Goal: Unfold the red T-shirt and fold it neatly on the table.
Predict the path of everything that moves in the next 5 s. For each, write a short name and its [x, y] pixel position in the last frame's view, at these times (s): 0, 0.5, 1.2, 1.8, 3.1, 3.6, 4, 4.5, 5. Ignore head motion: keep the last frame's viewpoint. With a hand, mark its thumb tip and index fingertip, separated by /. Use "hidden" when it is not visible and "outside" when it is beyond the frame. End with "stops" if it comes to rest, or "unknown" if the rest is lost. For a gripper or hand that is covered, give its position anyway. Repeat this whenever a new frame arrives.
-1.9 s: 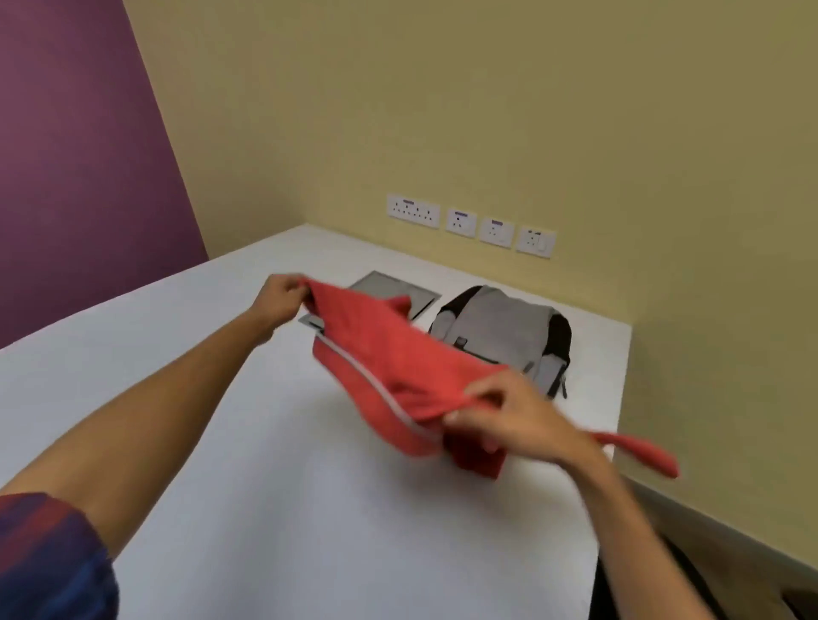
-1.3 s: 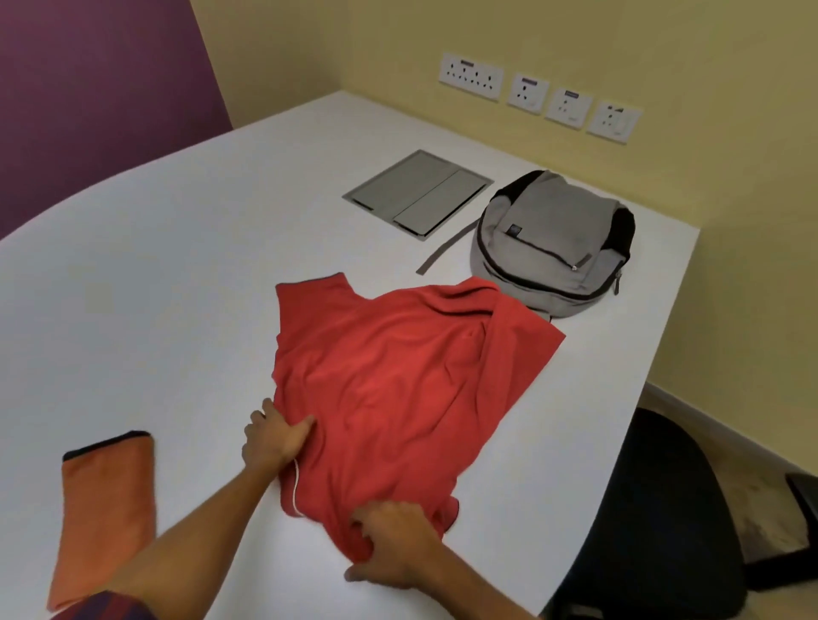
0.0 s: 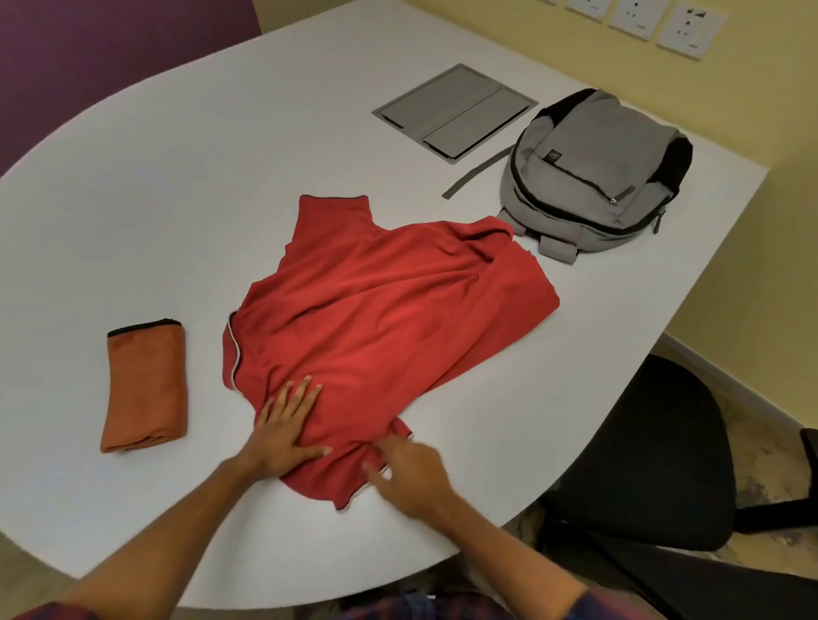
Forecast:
red polo T-shirt: [377, 326] [375, 326] [390, 323] [409, 359] [417, 329] [415, 336] [401, 317] [408, 322] [412, 328]
left hand: [331, 450]/[308, 380] [397, 454]/[349, 417] [307, 444]/[318, 410] [313, 492]/[315, 444] [319, 301]/[296, 294] [333, 242]/[329, 224] [309, 227]/[292, 212] [333, 307]/[309, 285] [349, 403]/[330, 371]
right hand: [377, 451]/[388, 443] [476, 340]/[456, 316] [587, 309]/[598, 297] [568, 383]/[580, 375] [548, 183]/[555, 182] [530, 226]/[544, 210] [518, 210]/[538, 175] [496, 295]/[509, 270] [495, 346]/[515, 313]

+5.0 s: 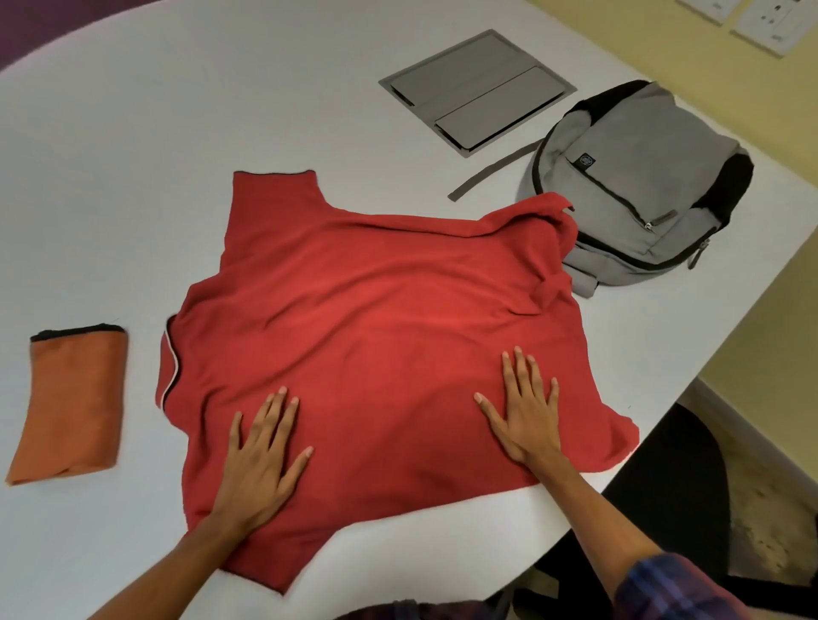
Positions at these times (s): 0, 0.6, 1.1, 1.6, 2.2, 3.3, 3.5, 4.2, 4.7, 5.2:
red polo T-shirt: [390, 364] [384, 379] [379, 396] [364, 409] [373, 385] [360, 440] [352, 444] [351, 425] [336, 392] [311, 368]
left hand: [304, 451]/[289, 406] [241, 514]/[219, 479] [210, 595]/[196, 571] [197, 594]/[189, 566] [175, 477]/[185, 477] outside/[140, 598] [160, 574]/[141, 543] [224, 351]/[217, 334] [232, 227]/[210, 230] [210, 195]/[203, 191]
right hand: [485, 396]/[513, 356] [395, 474]/[402, 435] outside/[297, 585] [286, 605]/[305, 618] [311, 461]/[321, 427] [295, 581]/[317, 584] [308, 517]/[327, 515] [321, 337]/[326, 332] [298, 220]/[324, 208] [278, 200]/[275, 189]

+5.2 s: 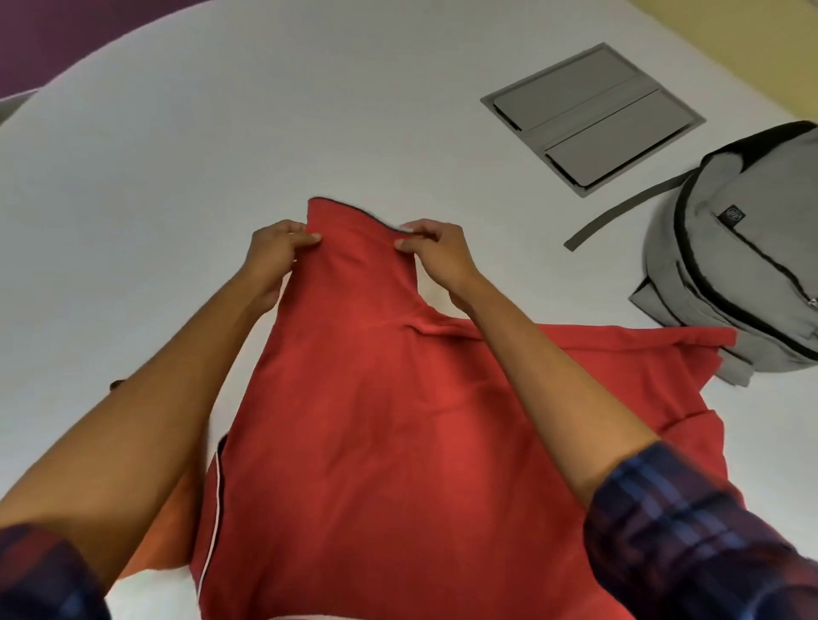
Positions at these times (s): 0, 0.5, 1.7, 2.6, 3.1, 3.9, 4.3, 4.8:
red polo T-shirt: [441, 479] [460, 518] [480, 551] [478, 543] [500, 528] [482, 476] [483, 478] [488, 492]
left hand: [318, 243]/[314, 240] [293, 389]/[301, 369] outside outside [250, 610]/outside [263, 617]/[231, 608] outside outside/[200, 616]
right hand: [397, 255]/[396, 242] [376, 432]/[381, 394] outside outside [817, 582]/outside [726, 572]/[788, 570] [723, 619]/[731, 573] outside

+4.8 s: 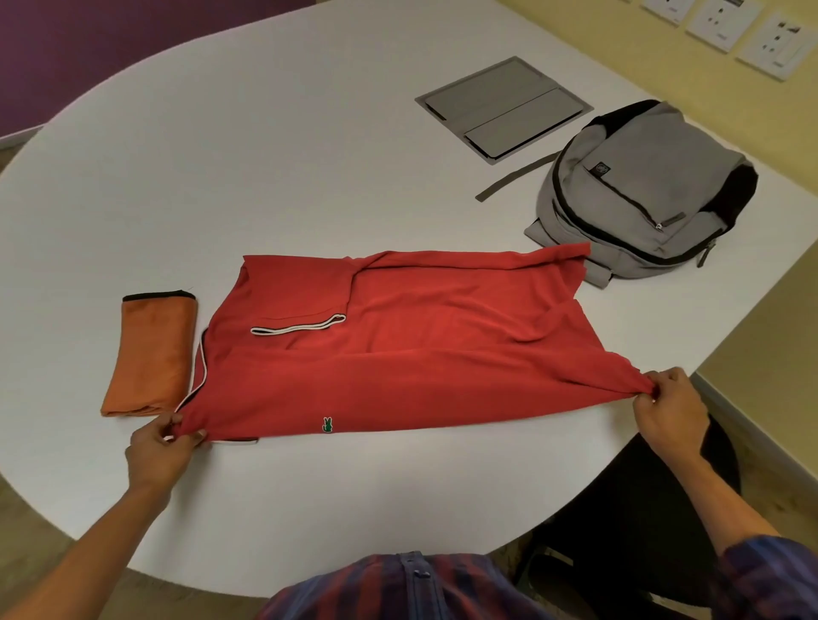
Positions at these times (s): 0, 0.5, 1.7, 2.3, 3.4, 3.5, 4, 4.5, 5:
red polo T-shirt: [399, 348] [398, 348] [410, 357] [405, 345] [408, 367] [408, 368] [407, 364] [406, 367] [411, 371]
left hand: [203, 436]/[190, 425] [271, 408]/[255, 387] [285, 264]/[278, 259] [278, 247]/[283, 242] [260, 319]/[255, 306] [255, 318]/[251, 309] [261, 306]/[257, 289] [288, 338]/[281, 307] [240, 318]/[238, 299]
right hand: [641, 398]/[637, 387] [552, 378]/[563, 353] [536, 275]/[541, 265] [561, 271]/[557, 261] [579, 294]/[583, 306] [574, 299]/[576, 310] [575, 311]/[597, 296] [516, 326]/[541, 305] [293, 383]/[306, 374]

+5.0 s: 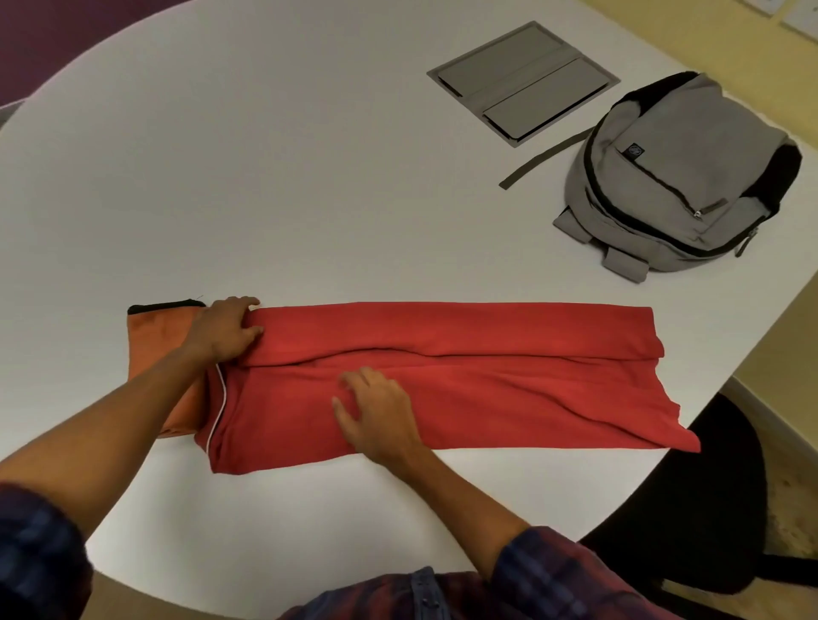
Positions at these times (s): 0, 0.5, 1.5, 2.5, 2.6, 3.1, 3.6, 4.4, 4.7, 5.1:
red polo T-shirt: [441, 377] [438, 379] [332, 441] [478, 403] [477, 404] [462, 409] [430, 401] [435, 404] stops
left hand: [258, 328]/[253, 306] [266, 342]/[254, 332] [145, 354]/[137, 346] [548, 302]/[542, 299] [536, 296]/[530, 287] [438, 351]/[432, 327] [390, 390]/[362, 356] [411, 336]/[430, 322] [419, 320]/[421, 320] [427, 304]/[430, 303]
right hand: [326, 404]/[337, 392] [218, 485]/[258, 433] [190, 507]/[189, 485] [582, 407]/[587, 402] [578, 409]/[598, 407] [513, 444]/[550, 445] [485, 369]/[510, 338] [446, 341]/[442, 329] [464, 336]/[460, 334] [462, 324]/[456, 317]

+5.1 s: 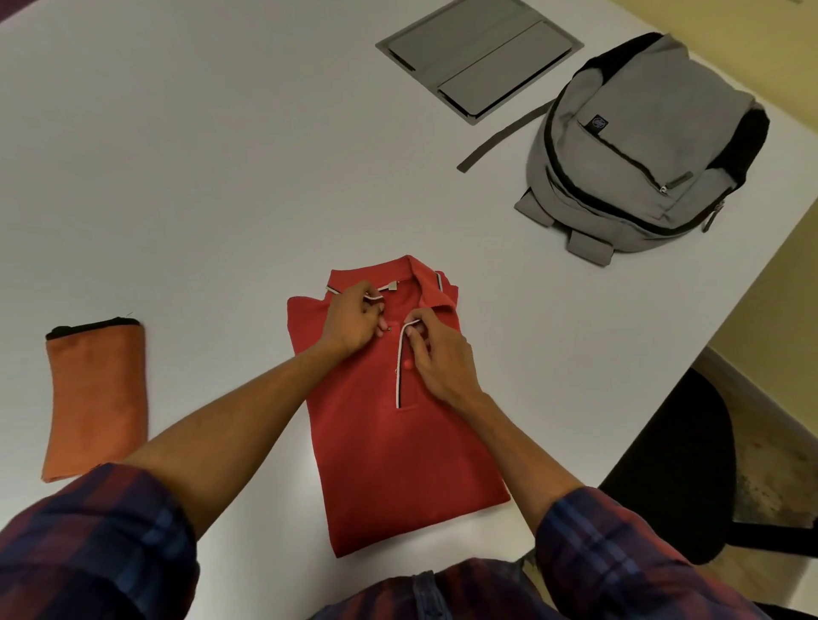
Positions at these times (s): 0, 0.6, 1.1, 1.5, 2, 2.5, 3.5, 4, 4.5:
red polo T-shirt: [392, 409] [394, 408] [398, 410] [395, 380] [357, 271] [366, 409] [384, 366] [373, 360] [358, 348]
left hand: [378, 306]/[381, 304] [323, 341]/[280, 323] [338, 326]/[307, 333] [335, 269]/[322, 268] [266, 272]/[267, 241] [296, 409]/[299, 380] [361, 343]/[335, 297] [359, 359]/[353, 322] [350, 344]/[349, 297]
right hand: [413, 327]/[407, 320] [434, 332]/[444, 314] [427, 304]/[443, 315] [436, 269]/[433, 269] [449, 265]/[449, 255] [443, 385]/[436, 373] [422, 348]/[443, 309] [372, 367]/[389, 322] [359, 354]/[369, 309]

